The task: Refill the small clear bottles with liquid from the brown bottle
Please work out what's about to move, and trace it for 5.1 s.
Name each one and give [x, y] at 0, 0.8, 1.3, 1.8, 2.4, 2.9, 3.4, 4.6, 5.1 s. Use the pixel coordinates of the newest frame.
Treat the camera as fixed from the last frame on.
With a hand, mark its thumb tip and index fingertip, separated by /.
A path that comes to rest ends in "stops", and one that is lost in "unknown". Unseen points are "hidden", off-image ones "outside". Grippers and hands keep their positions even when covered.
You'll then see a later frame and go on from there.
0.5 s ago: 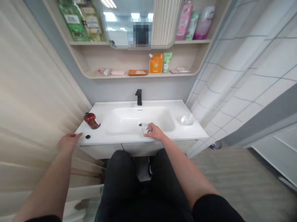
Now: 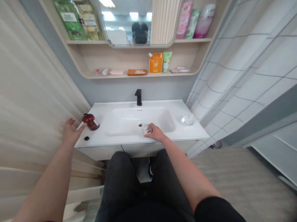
brown bottle with white label: [90, 122] [98, 120] [131, 123] [132, 123] [133, 124] [133, 124] [131, 124] [130, 122] [130, 122]
left hand: [85, 125]/[74, 121] [106, 120]/[94, 116] [134, 126]/[129, 118] [134, 127]/[131, 119] [134, 127]/[133, 120] [132, 126]/[135, 119] stops
right hand: [144, 137]/[148, 129] [144, 136]/[149, 129] [144, 133]/[148, 123] [143, 131]/[147, 124] [141, 132]/[144, 123] stops

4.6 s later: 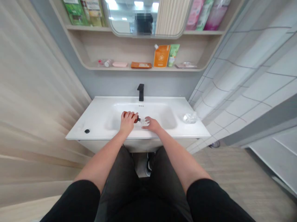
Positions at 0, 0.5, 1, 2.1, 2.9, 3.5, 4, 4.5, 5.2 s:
brown bottle with white label: [131, 117] [132, 117] [132, 117] [133, 115] [133, 113] [133, 112] [133, 112] [135, 110] [139, 104]
left hand: [133, 120]/[138, 114] [133, 120]/[138, 114] [133, 120]/[139, 114] [134, 118]/[140, 113] [135, 117]/[141, 112] [135, 117]/[142, 113] [136, 116]/[142, 112] [138, 115]/[144, 112] [142, 112]/[149, 110]

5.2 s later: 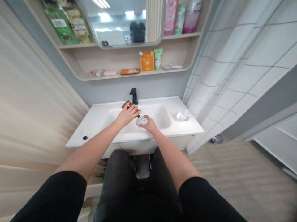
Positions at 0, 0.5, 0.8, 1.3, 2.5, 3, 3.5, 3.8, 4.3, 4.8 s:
brown bottle with white label: [130, 108] [132, 106] [131, 106] [126, 120] [91, 118] stops
black bottle cap: [85, 138] [85, 138] [85, 138] hidden hidden [86, 137] [96, 132] [91, 133] [89, 135] [90, 136]
left hand: [135, 114]/[141, 112] [136, 114]/[143, 111] [135, 114]/[142, 111] [130, 123]/[124, 115] [90, 122]/[84, 121] [90, 136]/[84, 133] [99, 131]/[97, 128] [95, 133]/[95, 132] [92, 135]/[90, 133] [85, 134]/[82, 133]

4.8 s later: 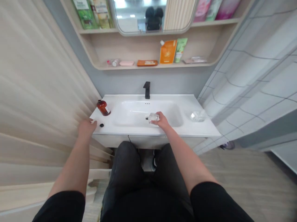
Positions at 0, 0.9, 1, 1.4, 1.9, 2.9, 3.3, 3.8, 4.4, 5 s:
black bottle cap: [102, 125] [102, 125] [102, 125] [102, 125] [102, 125] [89, 105] [97, 100] [98, 101] stops
left hand: [98, 123]/[94, 122] [81, 128]/[84, 128] [81, 129]/[85, 129] [67, 137]/[70, 136] unknown

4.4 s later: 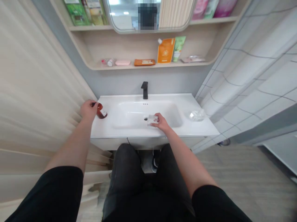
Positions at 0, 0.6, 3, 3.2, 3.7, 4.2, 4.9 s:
brown bottle with white label: [101, 111] [100, 112] hidden [124, 123] [151, 146] [156, 153] [158, 154]
small clear bottle: [153, 120] [153, 120] [203, 123] stops
black bottle cap: [93, 104] [94, 105] hidden [112, 117] [144, 141] [148, 146] [153, 148]
right hand: [150, 125]/[155, 117] [150, 124]/[155, 117] [188, 130]/[195, 123] [154, 140]/[157, 126] [146, 159]/[149, 137] [153, 171]/[150, 148] [152, 166]/[152, 143]

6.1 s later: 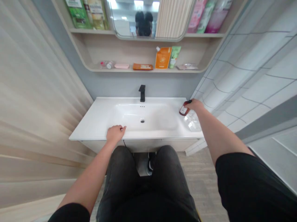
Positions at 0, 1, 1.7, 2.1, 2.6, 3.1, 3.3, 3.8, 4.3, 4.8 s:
brown bottle with white label: [185, 109] [186, 108] [186, 108] [186, 108] [186, 108] [185, 106] [181, 105] [159, 133] [154, 150] [149, 149]
black bottle cap: [189, 102] [190, 102] [190, 102] [190, 102] [190, 102] [189, 101] [187, 99] [162, 126] [151, 149] [146, 145]
left hand: [125, 127]/[122, 131] [124, 127]/[122, 130] [124, 127]/[122, 130] [123, 127]/[122, 130] [123, 128]/[122, 130] [123, 128]/[121, 130] [123, 128]/[122, 130] [132, 127]/[133, 124] [151, 150]/[157, 147] [150, 144]/[145, 145]
right hand: [185, 106]/[189, 103] [166, 127]/[165, 127] [167, 126]/[166, 125] [190, 115]/[191, 117] [185, 106]/[191, 98] [182, 106]/[189, 99] [180, 105]/[188, 95] [157, 135]/[159, 121] [153, 158]/[149, 148] [148, 157]/[145, 148]

